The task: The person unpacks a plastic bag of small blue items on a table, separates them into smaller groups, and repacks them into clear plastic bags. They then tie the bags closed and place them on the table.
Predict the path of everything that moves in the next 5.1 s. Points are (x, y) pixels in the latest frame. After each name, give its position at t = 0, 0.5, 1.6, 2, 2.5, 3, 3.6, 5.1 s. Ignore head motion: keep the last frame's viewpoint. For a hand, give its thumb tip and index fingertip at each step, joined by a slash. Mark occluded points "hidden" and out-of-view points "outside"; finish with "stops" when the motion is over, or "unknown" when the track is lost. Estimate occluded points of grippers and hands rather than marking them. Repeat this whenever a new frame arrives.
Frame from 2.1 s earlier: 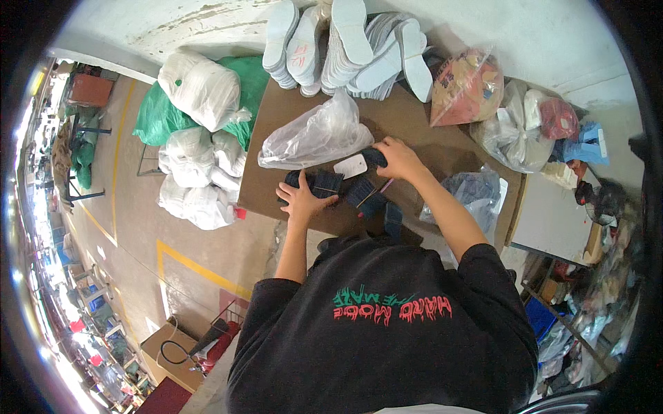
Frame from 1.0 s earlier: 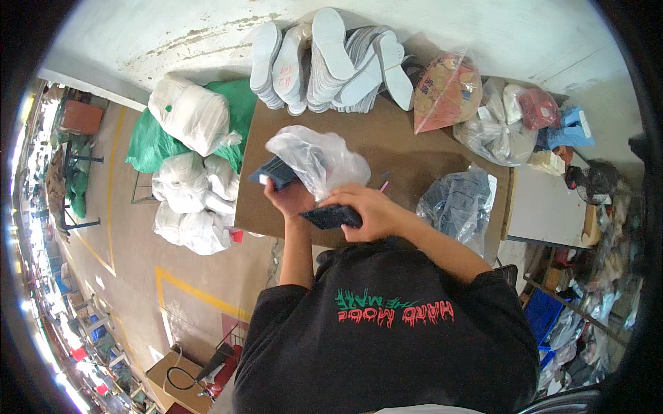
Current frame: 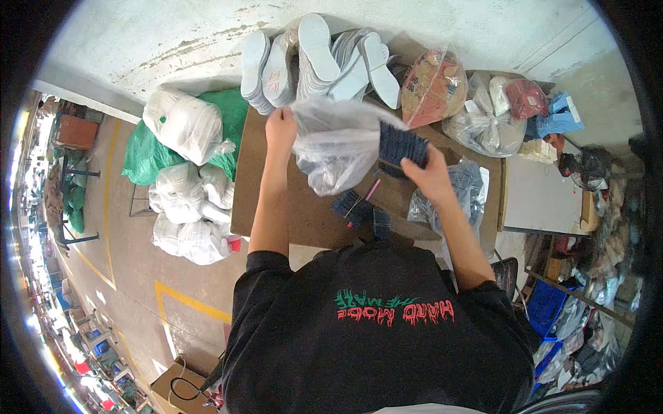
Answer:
large clear plastic bag: (337, 145) (350, 135) (345, 165) (345, 165) (338, 156) (352, 155) (357, 160) (345, 164)
banded bundle of dark blue pieces: (337, 164) (336, 138) hidden hidden hidden hidden hidden hidden
banded bundle of dark blue pieces: (402, 150) (438, 144) (363, 168) (363, 168) hidden hidden hidden hidden
banded bundle of dark blue pieces: (352, 206) (352, 206) (343, 214) (358, 210) (330, 222) (343, 158) (351, 187) (351, 187)
banded bundle of dark blue pieces: (381, 224) (381, 224) (368, 218) (392, 209) (364, 168) hidden hidden hidden
left hand: (288, 108)/(289, 114) (292, 117)/(300, 117) (344, 214)/(332, 205) (364, 197)/(342, 185) (315, 195)/(343, 196) (330, 175)/(322, 158) (315, 156)/(311, 156) (310, 189)/(316, 175)
right hand: (401, 161)/(404, 144) (437, 144)/(439, 131) (373, 229)/(378, 201) (396, 198)/(382, 187) (378, 163)/(378, 152) (381, 170)/(395, 135) (402, 195)/(401, 163) (438, 227)/(464, 219)

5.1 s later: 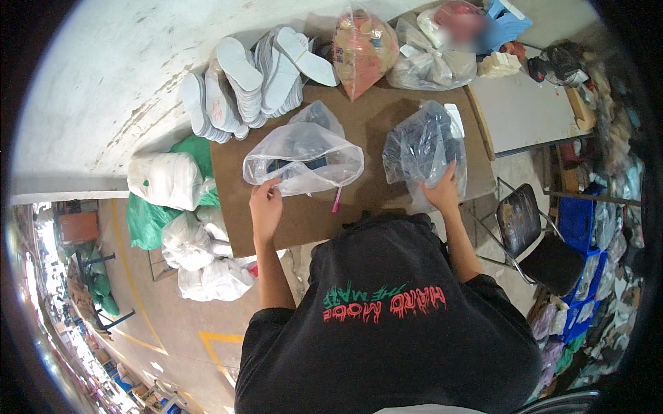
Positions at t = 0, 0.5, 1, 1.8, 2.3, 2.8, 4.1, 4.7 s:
clear bag of dark blue pieces: (425, 150) (421, 167) (394, 190) (377, 186) (367, 188) (374, 180) stops
left hand: (278, 191)/(278, 176) (412, 187)/(413, 154) (365, 176)/(374, 166) (327, 173)/(332, 177) (372, 183)/(358, 163) (377, 184)/(375, 171) (367, 190)/(362, 181) (365, 189)/(365, 180)
right hand: (424, 179)/(447, 162) (413, 183)/(405, 179) (427, 214)/(430, 185) (435, 188)/(438, 184) (377, 184)/(379, 167) (380, 182)/(371, 180) (375, 185)/(378, 178) (376, 187)/(383, 179)

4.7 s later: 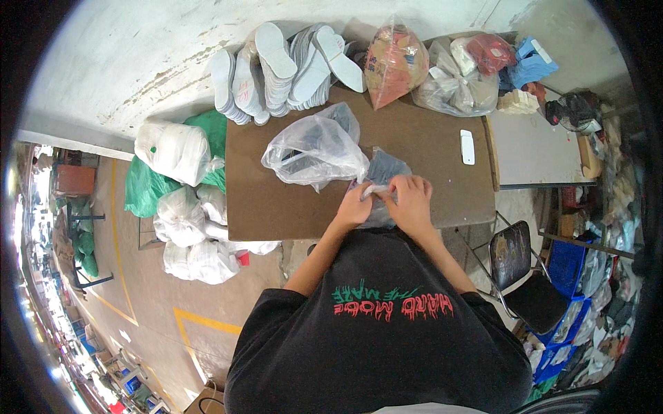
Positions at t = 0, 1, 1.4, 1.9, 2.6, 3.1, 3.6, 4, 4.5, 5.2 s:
clear bag of dark blue pieces: (382, 186) (376, 190) (383, 192) (385, 183) (382, 190) (380, 193) (378, 192) (392, 189) (399, 174) (321, 141)
left hand: (374, 195)/(375, 187) (346, 171)/(352, 176) (380, 191)/(382, 201) (387, 190)/(389, 184) (387, 203)/(385, 196) (383, 192)/(382, 192) (373, 181)/(373, 187) (281, 168)/(274, 159) (286, 146)/(279, 135) (290, 189)/(279, 140)
right hand: (386, 195)/(394, 187) (404, 216)/(411, 218) (392, 190)/(390, 185) (382, 198)/(382, 193) (394, 196)/(399, 194) (389, 196)/(394, 193) (380, 204)/(386, 198) (407, 175)/(407, 183) (443, 114)/(446, 141) (353, 91)/(354, 102)

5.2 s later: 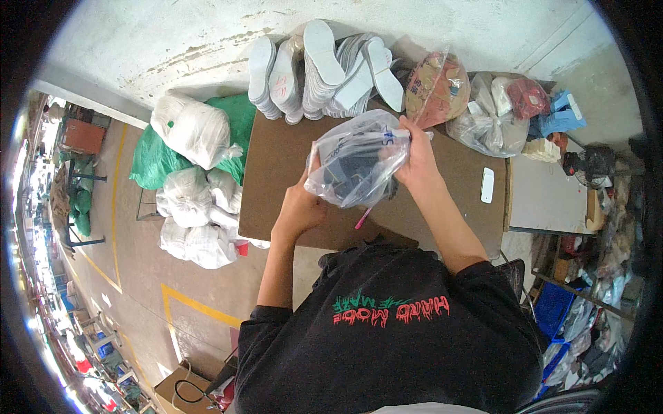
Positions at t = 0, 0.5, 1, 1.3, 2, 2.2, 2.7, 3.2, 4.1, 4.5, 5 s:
large clear plastic bag: (352, 164) (343, 157) (358, 155) (343, 160) (436, 163) (442, 184) (442, 190) (471, 196) (458, 194) (484, 208) (479, 219)
clear bag of dark blue pieces: (360, 160) (362, 185) (356, 160) (339, 162) (427, 183) (433, 194) (435, 198) hidden hidden hidden hidden
small white paper tag: hidden hidden hidden hidden (340, 163) (340, 163) (339, 169) (483, 211) (505, 237) hidden hidden
left hand: (319, 201)/(318, 150) (326, 202)/(313, 151) (330, 193)/(305, 135) (297, 185)/(280, 135) (348, 135)/(374, 94) (352, 146)/(349, 123) (329, 176)/(321, 160) (453, 209)/(459, 182) (427, 172)/(407, 133) (464, 193)/(459, 168) (473, 223)/(483, 205)
right hand: (401, 116)/(401, 129) (396, 129)/(389, 138) (343, 154)/(340, 147) (378, 180)/(370, 144) (528, 190)/(524, 175) (513, 211)/(510, 200) (512, 226)/(514, 218) (512, 226)/(512, 220) (509, 206)/(504, 200) (528, 197)/(525, 205) (485, 224)/(480, 211)

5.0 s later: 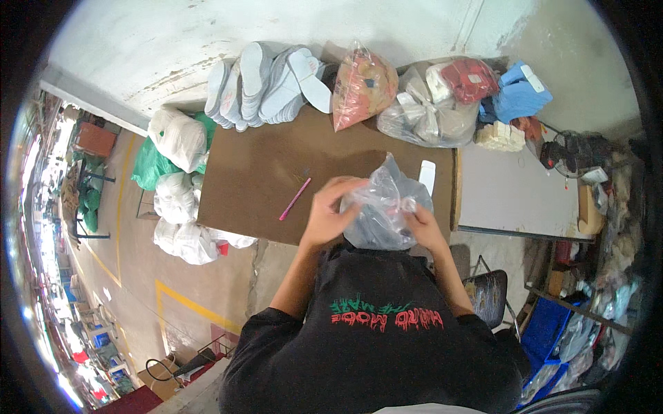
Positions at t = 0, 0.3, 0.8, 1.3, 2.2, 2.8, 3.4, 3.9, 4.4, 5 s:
left hand: (356, 206)/(363, 185) (294, 195)/(289, 176) (375, 201)/(386, 185) (390, 222)/(388, 197) (372, 200)/(375, 187) (388, 224)/(387, 195) (386, 209)/(389, 207) (351, 169)/(348, 179) (371, 188)/(380, 191) (390, 210)/(394, 190)
right hand: (402, 216)/(396, 201) (444, 202)/(436, 197) (400, 198)/(397, 194) (384, 212)/(382, 219) (400, 208)/(398, 202) (402, 204)/(391, 216) (399, 211)/(403, 206) (379, 237)/(383, 237) (381, 200)/(380, 192) (399, 199)/(391, 206)

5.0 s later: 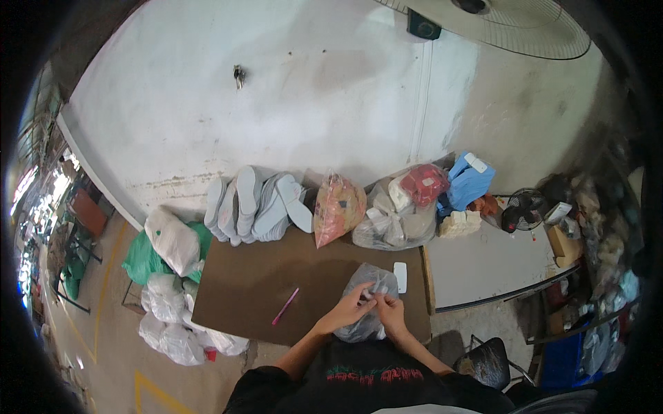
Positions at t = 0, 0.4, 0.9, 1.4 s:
left hand: (369, 305)/(371, 288) (369, 306)/(370, 301) (362, 303)/(359, 298) (353, 287)/(351, 295)
right hand: (376, 295)/(370, 302) (374, 298)/(379, 299) (369, 302)/(377, 302) (367, 314)/(371, 316)

